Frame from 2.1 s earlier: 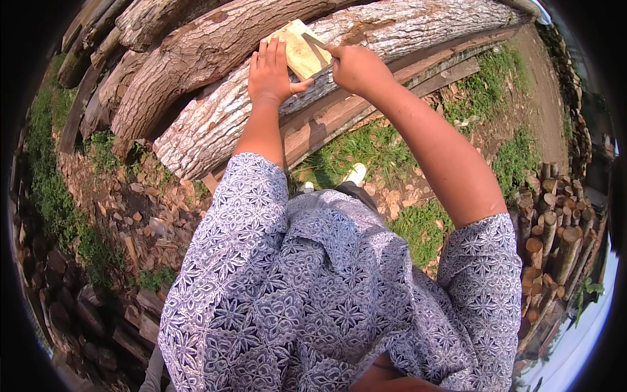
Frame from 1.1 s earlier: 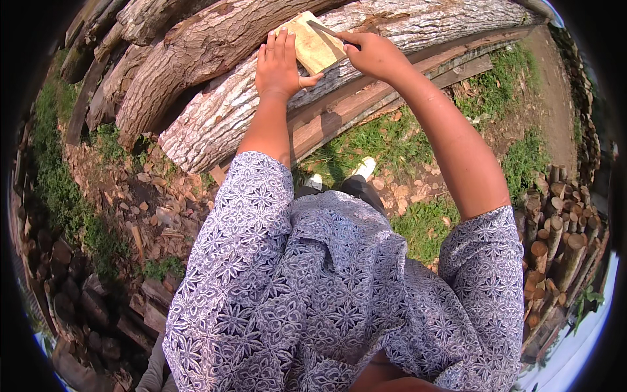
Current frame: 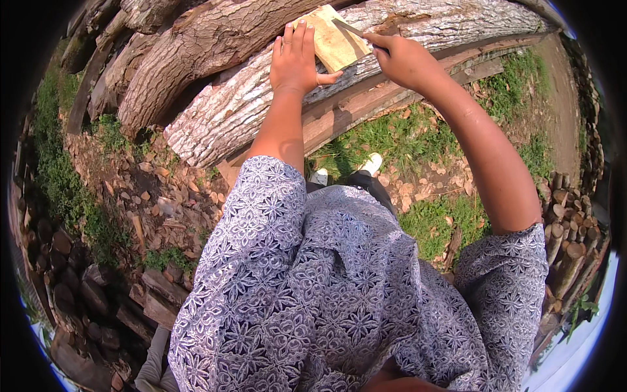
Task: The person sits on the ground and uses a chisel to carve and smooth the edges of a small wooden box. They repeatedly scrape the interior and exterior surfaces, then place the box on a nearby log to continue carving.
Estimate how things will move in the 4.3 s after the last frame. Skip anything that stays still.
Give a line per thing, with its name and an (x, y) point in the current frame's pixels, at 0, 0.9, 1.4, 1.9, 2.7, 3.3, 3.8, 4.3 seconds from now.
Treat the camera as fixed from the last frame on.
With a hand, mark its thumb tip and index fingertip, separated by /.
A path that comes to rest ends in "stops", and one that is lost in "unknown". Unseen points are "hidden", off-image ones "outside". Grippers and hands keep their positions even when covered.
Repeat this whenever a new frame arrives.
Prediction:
blue-handled metal chisel: (364, 36) (368, 46) (372, 40) (357, 26) (360, 35) (369, 39) (350, 21) (366, 35)
right hand: (378, 52)/(365, 38) (378, 61)/(366, 46) (383, 54)/(371, 40) (364, 41)/(356, 26) (367, 44)/(357, 31) (381, 51)/(369, 36) (364, 39)/(352, 25) (377, 45)/(367, 32)

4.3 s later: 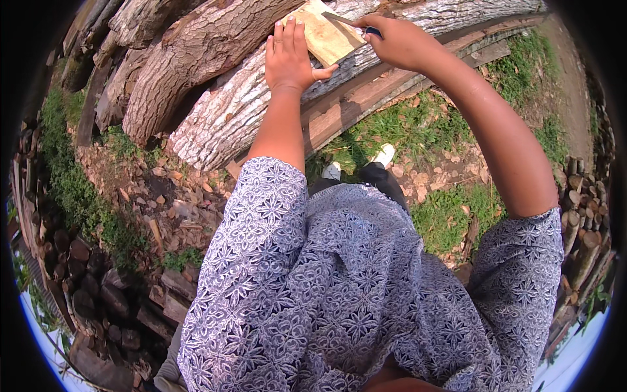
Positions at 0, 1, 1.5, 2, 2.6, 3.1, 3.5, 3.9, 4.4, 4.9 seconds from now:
blue-handled metal chisel: (358, 25) (368, 28) (364, 27) (364, 30) (369, 37) (363, 44) (352, 35) (350, 37) (358, 26) (370, 34)
left hand: (336, 67)/(300, 22) (336, 68)/(300, 23) (330, 71)/(294, 25) (319, 71)/(293, 27) (323, 69)/(309, 45) (326, 68)/(310, 45) (353, 45)/(338, 41) (337, 22)/(320, 24) (351, 57)/(347, 38) (351, 48)/(345, 34)
right hand: (369, 34)/(358, 22) (390, 45)/(368, 21) (377, 39)/(363, 33) (384, 46)/(364, 30) (394, 50)/(365, 33) (377, 60)/(363, 37) (365, 49)/(353, 29) (367, 52)/(353, 36) (374, 41)/(358, 25) (389, 45)/(370, 30)

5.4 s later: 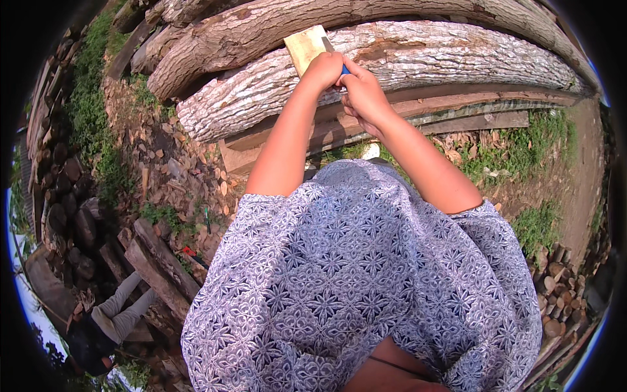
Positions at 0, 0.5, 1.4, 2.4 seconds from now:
blue-handled metal chisel: (339, 63) (338, 66) (334, 61) (332, 51)
left hand: (336, 54)/(344, 72) (337, 58)/(346, 70) (333, 50)/(341, 59) (330, 42)/(339, 50)
right hand: (343, 81)/(338, 59) (341, 83)/(333, 61) (337, 76)/(332, 56) (335, 64)/(330, 47)

